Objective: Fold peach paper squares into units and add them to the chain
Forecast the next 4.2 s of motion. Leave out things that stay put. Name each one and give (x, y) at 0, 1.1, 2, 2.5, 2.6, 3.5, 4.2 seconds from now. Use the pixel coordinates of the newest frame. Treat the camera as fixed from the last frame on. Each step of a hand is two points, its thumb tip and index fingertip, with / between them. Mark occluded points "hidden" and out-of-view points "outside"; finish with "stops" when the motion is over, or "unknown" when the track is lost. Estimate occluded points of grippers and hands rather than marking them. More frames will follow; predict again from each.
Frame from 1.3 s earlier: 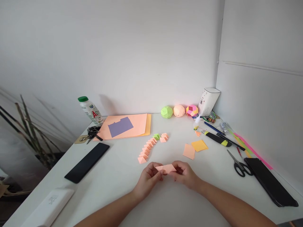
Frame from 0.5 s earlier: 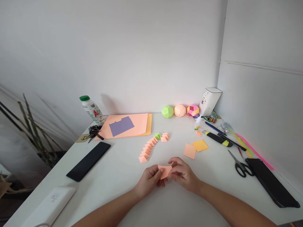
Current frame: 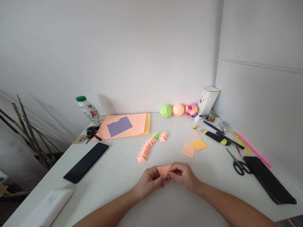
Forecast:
left hand: (167, 176)/(166, 179) (167, 173)/(169, 182) (166, 173)/(167, 183) (167, 175)/(169, 187) (167, 177)/(166, 188) (165, 178)/(163, 187) (165, 174)/(161, 181)
right hand: (169, 173)/(169, 178) (169, 171)/(170, 177) (167, 172)/(170, 178) (167, 173)/(172, 179) (167, 174)/(172, 179) (173, 178)/(173, 178) (175, 174)/(175, 175)

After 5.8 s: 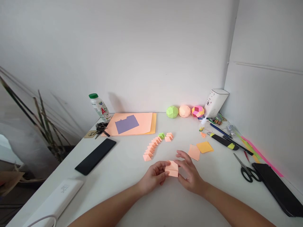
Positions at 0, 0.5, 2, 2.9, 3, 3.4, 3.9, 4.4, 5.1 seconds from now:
peach paper square: (172, 169) (173, 172) (171, 175) (170, 174) (171, 174) (172, 176) (172, 176) (172, 179) (173, 179)
left hand: (169, 171)/(171, 166) (172, 177)/(168, 179) (170, 176)/(175, 174) (169, 175)/(173, 168) (170, 177)/(174, 168) (171, 176)/(176, 178) (171, 176)/(174, 183) (172, 177)/(174, 186) (172, 178)/(174, 186)
right hand: (179, 173)/(174, 163) (175, 172)/(177, 177) (173, 174)/(177, 177) (174, 175)/(177, 181) (174, 175)/(175, 181) (174, 175)/(175, 178) (174, 175)/(172, 176) (173, 176)/(173, 178) (174, 177)/(174, 181)

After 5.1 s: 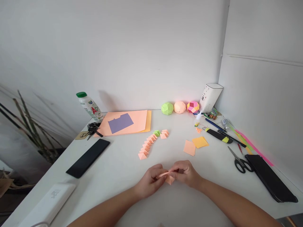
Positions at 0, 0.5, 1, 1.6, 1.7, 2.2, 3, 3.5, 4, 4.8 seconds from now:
left hand: (168, 174)/(170, 182) (168, 175)/(169, 177) (167, 173)/(169, 171) (166, 170)/(166, 174) (166, 170)/(166, 175) (165, 169)/(163, 175) (164, 169)/(163, 170) (165, 174)/(162, 177) (166, 172)/(165, 176) (163, 170)/(160, 174)
right hand: (170, 174)/(170, 177) (170, 174)/(167, 172) (169, 171)/(164, 170) (170, 171)/(165, 172) (170, 171)/(165, 173) (170, 171)/(166, 173) (169, 171)/(168, 173) (168, 174)/(169, 177) (169, 173)/(169, 174) (171, 169)/(172, 170)

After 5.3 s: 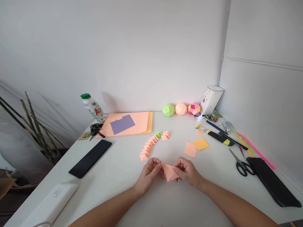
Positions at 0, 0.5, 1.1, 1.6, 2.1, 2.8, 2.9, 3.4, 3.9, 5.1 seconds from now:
left hand: (161, 163)/(160, 166) (164, 167)/(159, 170) (165, 172)/(168, 166) (167, 177)/(171, 165) (165, 176)/(169, 163) (166, 174)/(169, 169) (167, 174)/(170, 171) (167, 173)/(168, 177) (166, 173)/(166, 180) (166, 173)/(163, 181)
right hand: (173, 168)/(177, 171) (171, 173)/(172, 170) (170, 173)/(174, 173) (170, 174)/(176, 178) (170, 174)/(178, 180) (171, 174)/(178, 180) (171, 173)/(177, 179) (171, 173)/(173, 170) (171, 173)/(171, 174) (171, 172)/(174, 172)

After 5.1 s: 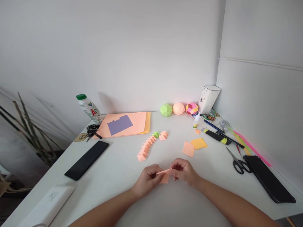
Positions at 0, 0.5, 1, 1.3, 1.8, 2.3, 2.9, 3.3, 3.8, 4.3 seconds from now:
left hand: (164, 173)/(161, 181) (164, 173)/(162, 181) (164, 171)/(163, 177) (164, 172)/(162, 180) (164, 171)/(162, 179) (162, 170)/(162, 181) (166, 174)/(163, 179) (160, 169)/(157, 174) (165, 174)/(160, 177) (162, 168)/(161, 173)
right hand: (169, 171)/(172, 172) (171, 169)/(171, 171) (169, 172)/(166, 174) (168, 174)/(165, 174) (168, 173)/(165, 175) (168, 174)/(166, 176) (165, 176)/(165, 177) (168, 173)/(166, 172) (168, 175)/(169, 177) (170, 166)/(172, 170)

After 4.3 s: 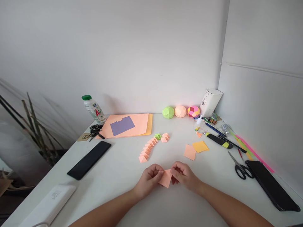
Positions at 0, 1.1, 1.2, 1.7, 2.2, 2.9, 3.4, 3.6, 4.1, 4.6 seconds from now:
left hand: (164, 170)/(163, 175) (164, 174)/(168, 165) (165, 174)/(168, 166) (165, 175)/(167, 168) (166, 177)/(168, 172) (167, 176)/(167, 172) (166, 176)/(167, 171) (166, 175)/(166, 170) (167, 176)/(168, 173) (167, 175)/(167, 173)
right hand: (171, 169)/(173, 173) (170, 172)/(172, 178) (171, 172)/(172, 178) (171, 171)/(169, 169) (170, 174)/(169, 173) (169, 174)/(169, 174) (169, 173)/(168, 173) (169, 173)/(168, 173) (169, 175)/(167, 175) (169, 178)/(166, 175)

